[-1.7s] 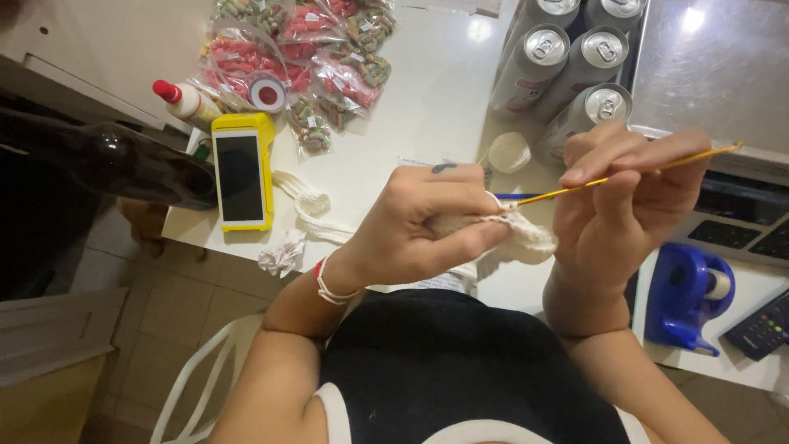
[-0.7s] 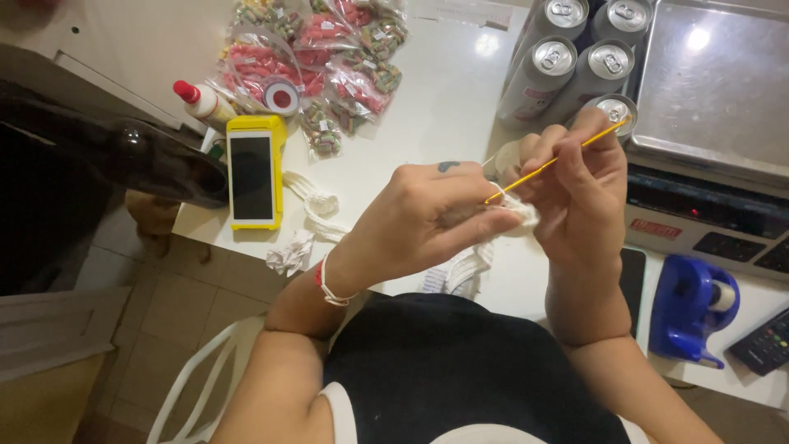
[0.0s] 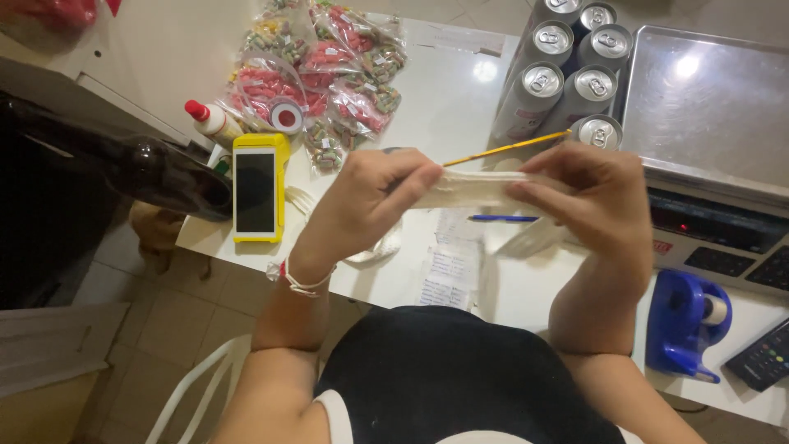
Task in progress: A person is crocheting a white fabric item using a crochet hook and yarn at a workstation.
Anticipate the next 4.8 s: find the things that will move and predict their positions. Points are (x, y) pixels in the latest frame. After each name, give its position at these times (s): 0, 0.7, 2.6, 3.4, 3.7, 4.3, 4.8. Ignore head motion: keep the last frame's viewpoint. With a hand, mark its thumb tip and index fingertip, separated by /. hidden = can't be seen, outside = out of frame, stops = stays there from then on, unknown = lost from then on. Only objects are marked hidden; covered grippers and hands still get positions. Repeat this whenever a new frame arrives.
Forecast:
gold crochet hook: (503, 149) (436, 128) (451, 199) (410, 173) (467, 172) (507, 142) (552, 171)
white crocheted strip: (478, 189) (498, 178) (393, 252) (404, 204) (397, 203) (446, 188) (473, 198)
left hand: (436, 171)/(433, 195) (373, 155)/(358, 189) (377, 219)/(366, 251) (354, 183)/(368, 203) (386, 171)/(398, 199) (417, 185)/(420, 172) (442, 166)/(439, 161)
right hand: (507, 191)/(520, 174) (619, 196)/(627, 204) (736, 89)/(725, 28) (444, 209)/(448, 193) (459, 196)/(441, 137) (471, 144)/(487, 144) (519, 160)/(548, 167)

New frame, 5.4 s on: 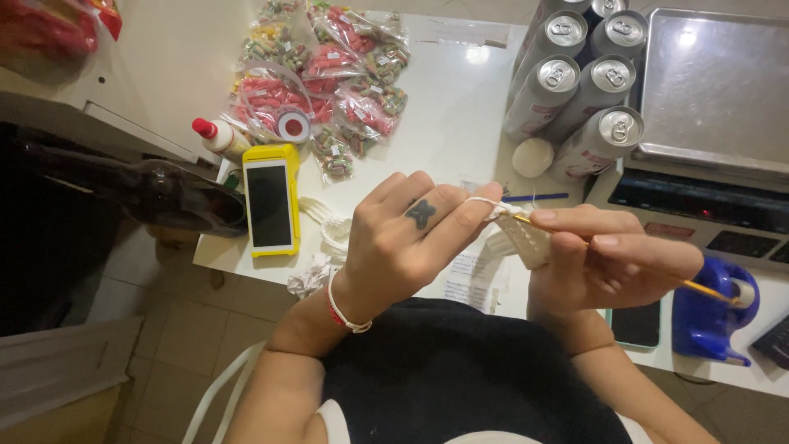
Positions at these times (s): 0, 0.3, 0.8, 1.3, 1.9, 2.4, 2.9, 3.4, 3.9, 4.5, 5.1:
gold crochet hook: (616, 257) (558, 266) (605, 214) (565, 201) (560, 247) (599, 206) (582, 204) (545, 205) (549, 200) (627, 254) (578, 310)
white crocheted strip: (524, 234) (510, 222) (523, 242) (511, 248) (503, 248) (498, 270) (481, 278) (490, 255) (512, 243) (534, 255) (526, 253)
left hand: (495, 192)/(491, 195) (499, 203)/(485, 203) (494, 234)/(500, 216) (491, 243)/(499, 225) (501, 243)/(510, 214) (497, 265)/(499, 262) (483, 265)/(491, 263) (488, 249)/(494, 246) (477, 218)/(470, 207) (504, 225)/(482, 208) (510, 219)/(488, 214)
right hand: (573, 237)/(615, 246) (523, 235)/(560, 262) (584, 214)/(599, 212) (553, 199)/(578, 199) (526, 238)/(558, 257) (580, 218)/(597, 208) (571, 211)/(584, 206) (547, 199)/(556, 203) (536, 200)/(546, 204) (603, 243)/(632, 248) (550, 286)/(593, 316)

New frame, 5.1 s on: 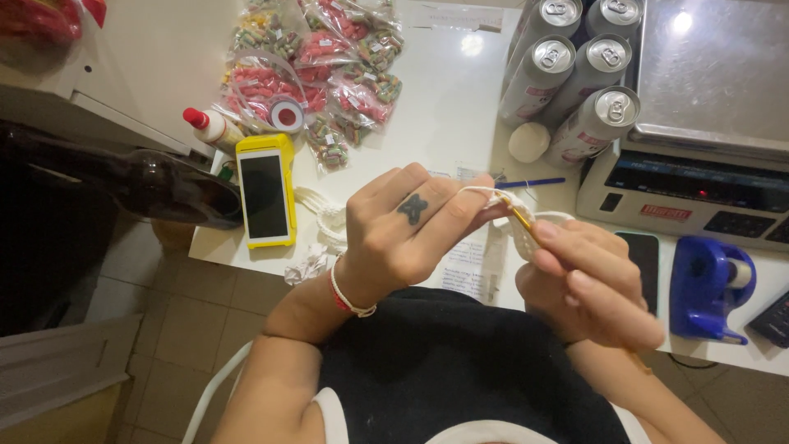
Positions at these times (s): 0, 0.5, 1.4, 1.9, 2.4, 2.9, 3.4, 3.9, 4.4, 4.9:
gold crochet hook: (577, 284) (594, 215) (582, 242) (586, 212) (607, 192) (538, 185) (538, 171) (603, 201) (569, 272) (555, 231)
white crocheted strip: (524, 228) (530, 236) (515, 217) (522, 240) (490, 264) (507, 236) (506, 226) (510, 230) (505, 229) (516, 238)
left hand: (507, 193)/(485, 189) (504, 236)/(508, 203) (503, 202)/(489, 184) (508, 241)/(515, 213) (501, 261)/(499, 261) (497, 231)/(499, 220) (465, 230)/(470, 206) (473, 210)/(472, 197) (476, 198)/(460, 196) (492, 232)/(499, 192)
right hand: (549, 261)/(592, 290) (581, 216)/(607, 210) (574, 228)/(613, 260) (585, 217)/(605, 207) (596, 196)/(613, 189) (527, 173)/(554, 185) (524, 168)/(536, 174) (580, 192)/(603, 192) (535, 253)/(581, 265) (536, 231)/(565, 237)

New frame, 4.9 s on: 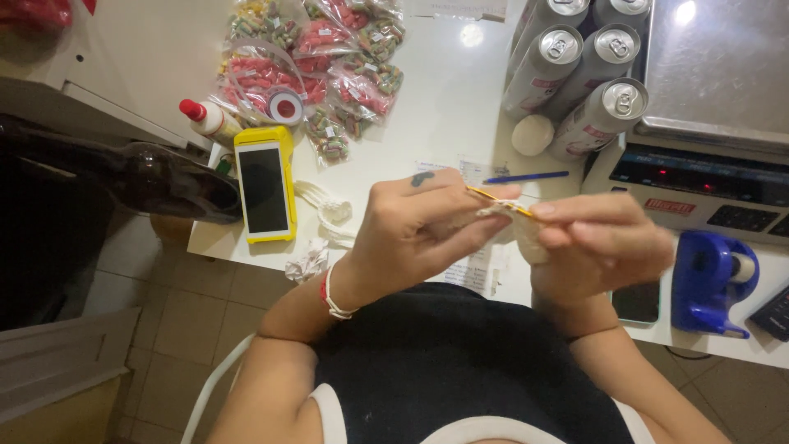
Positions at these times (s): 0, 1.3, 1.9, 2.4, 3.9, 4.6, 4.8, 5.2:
gold crochet hook: (567, 227) (573, 207) (596, 178) (594, 182) (609, 206) (575, 194) (543, 238) (561, 194)
white crocheted strip: (526, 234) (521, 236) (491, 254) (500, 211) (524, 209) (510, 207) (505, 193) (509, 220)
left hand: (501, 228)/(510, 186) (502, 231)/(512, 195) (491, 251)/(494, 247) (494, 188)/(487, 184) (508, 232)/(504, 200) (494, 195)/(491, 185) (487, 174)/(465, 189) (490, 227)/(500, 194)
right hand: (548, 227)/(577, 232) (563, 216)/(586, 201) (595, 179)/(606, 176) (590, 181)/(609, 172) (600, 202)/(623, 206) (569, 188)/(594, 188) (540, 235)/(552, 249) (564, 197)/(583, 189)

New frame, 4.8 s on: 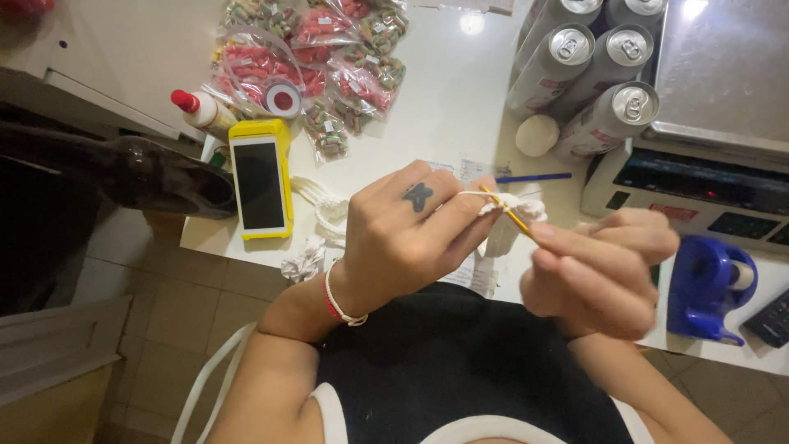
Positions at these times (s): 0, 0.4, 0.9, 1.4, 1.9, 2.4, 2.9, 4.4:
gold crochet hook: (557, 260) (577, 214) (595, 184) (596, 175) (630, 238) (567, 297) (588, 223) (583, 252)
white crocheted strip: (518, 211) (520, 238) (489, 264) (503, 212) (503, 188) (517, 191) (541, 204) (538, 223)
left hand: (499, 191)/(475, 204) (500, 245)/(512, 209) (493, 259)/(488, 262) (500, 198)/(500, 187) (500, 175)/(483, 185) (498, 197)/(489, 179) (520, 238)/(522, 216) (517, 237)/(531, 206)
right hand: (554, 258)/(565, 272) (582, 220)/(600, 210) (595, 186)/(602, 178) (593, 173)/(605, 173) (601, 218)/(638, 232) (558, 294)/(584, 305) (585, 229)/(611, 231) (569, 252)/(583, 249)

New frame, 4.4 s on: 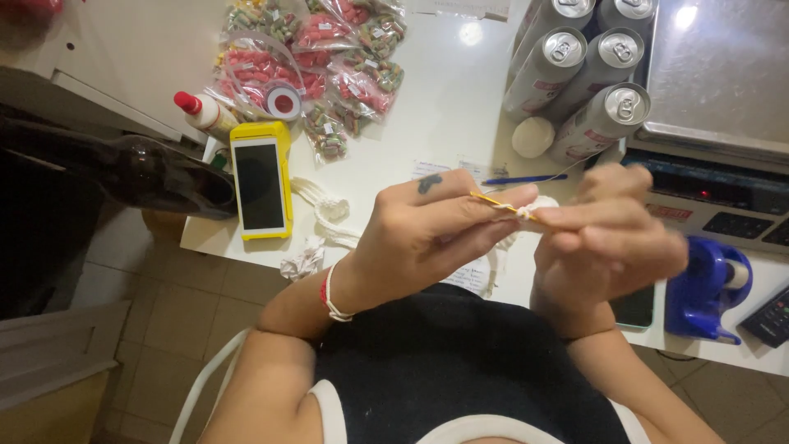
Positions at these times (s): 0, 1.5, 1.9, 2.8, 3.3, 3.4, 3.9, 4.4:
gold crochet hook: (573, 238) (549, 157) (567, 129) (465, 79) (416, 89) (408, 81) (401, 75) (543, 145)
white crocheted strip: (530, 212) (502, 211) (492, 199) (517, 147) (539, 174) (544, 152) (545, 146) (471, 193)
left hand: (511, 227)/(524, 195) (499, 196)/(501, 197) (498, 150)/(484, 174) (409, 122)/(393, 133) (354, 124)/(356, 145) (349, 120)/(349, 144) (342, 117)/(345, 141) (472, 161)/(461, 179)
right hand: (560, 239)/(574, 236) (555, 143)/(572, 150) (486, 151)/(488, 136) (608, 156)/(614, 154) unknown

